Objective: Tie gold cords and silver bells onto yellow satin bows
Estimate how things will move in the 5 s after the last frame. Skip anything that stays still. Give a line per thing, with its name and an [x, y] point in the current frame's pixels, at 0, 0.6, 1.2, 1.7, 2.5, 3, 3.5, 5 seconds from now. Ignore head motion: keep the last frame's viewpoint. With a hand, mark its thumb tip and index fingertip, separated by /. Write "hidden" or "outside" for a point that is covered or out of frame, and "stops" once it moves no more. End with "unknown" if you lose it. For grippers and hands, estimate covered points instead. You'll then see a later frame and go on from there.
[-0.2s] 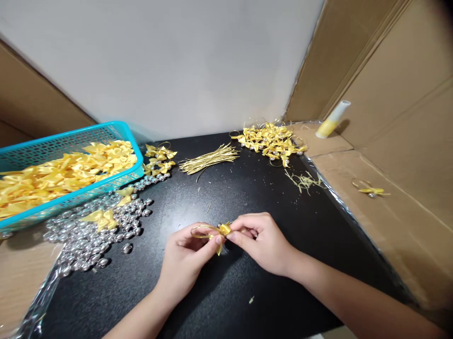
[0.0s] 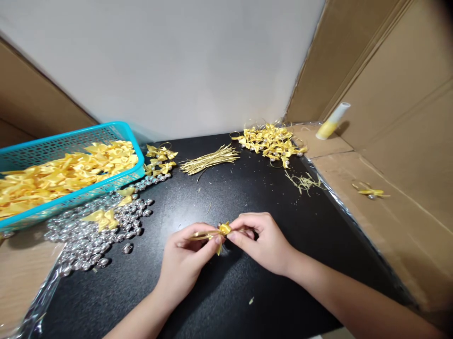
yellow satin bow with gold cord and silver bell: [223, 232] [223, 232] [222, 231] [224, 233] [209, 197] [179, 38] [203, 82] [215, 110]
left hand: [221, 238]/[222, 239] [222, 238]/[222, 236] [221, 239]/[220, 236] [223, 238]/[224, 240] [208, 198]/[206, 198] [187, 31]/[190, 68] [208, 92]/[211, 99] [216, 79]/[219, 125]
right hand: [228, 234]/[226, 239] [228, 231]/[225, 239] [223, 232]/[225, 237] [227, 233]/[226, 243] [231, 195]/[229, 212] [221, 23]/[212, 60] [205, 83]/[192, 85] [226, 45]/[216, 51]

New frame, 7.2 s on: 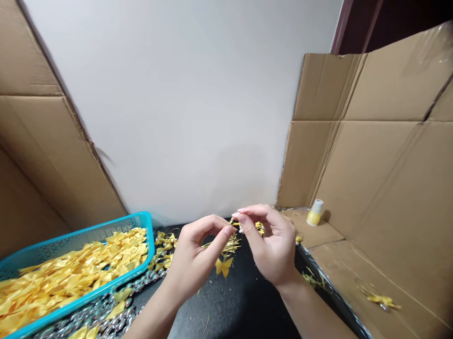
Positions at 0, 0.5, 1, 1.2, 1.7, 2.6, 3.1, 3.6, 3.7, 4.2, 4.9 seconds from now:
yellow satin bow with gold cord and silver bell: [224, 267] [237, 294] [238, 274] [240, 279] [252, 272] hidden hidden hidden hidden hidden hidden
left hand: [233, 226]/[232, 241] [228, 225]/[227, 240] [229, 226]/[232, 234] [230, 227]/[230, 235] [216, 213]/[212, 226] [221, 217]/[219, 234] [227, 223]/[228, 238] [226, 224]/[229, 236] [227, 224]/[230, 236] [227, 225]/[232, 230] [227, 225]/[230, 230]
right hand: [240, 217]/[237, 216] [230, 234]/[223, 215] [234, 214]/[230, 225] [240, 216]/[233, 225] [246, 228]/[242, 228] [240, 222]/[248, 211] [234, 231]/[229, 227] [237, 225]/[229, 227] stops

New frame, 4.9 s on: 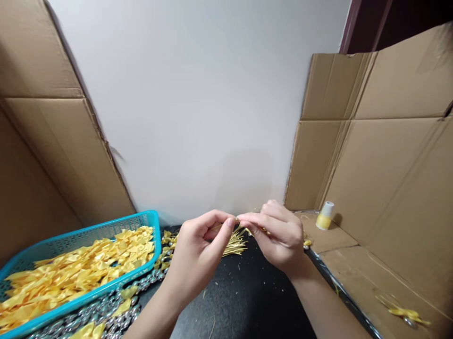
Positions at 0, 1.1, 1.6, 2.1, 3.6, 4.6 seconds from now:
yellow satin bow with gold cord and silver bell: hidden [259, 248] [251, 246] [244, 245] [256, 330] outside
left hand: [236, 220]/[239, 227] [232, 217]/[235, 228] [236, 216]/[235, 233] [207, 202]/[203, 222] outside/[201, 331] outside
right hand: [245, 222]/[238, 221] [252, 215]/[238, 206] [244, 220]/[239, 225] [249, 207]/[249, 211] outside outside

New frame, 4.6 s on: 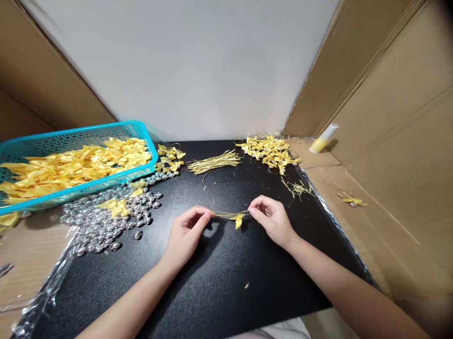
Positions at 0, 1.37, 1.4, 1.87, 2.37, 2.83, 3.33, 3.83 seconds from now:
yellow satin bow with gold cord and silver bell: [239, 219] [219, 212] [219, 214] [219, 209] hidden hidden hidden hidden
left hand: [212, 214]/[214, 219] [191, 199]/[196, 191] [192, 199]/[196, 191] [200, 201]/[202, 192] [205, 204]/[204, 192] [239, 208]/[237, 196] [233, 205]/[231, 194] unknown
right hand: [248, 210]/[251, 213] [272, 179]/[264, 175] [273, 180]/[266, 175] unknown

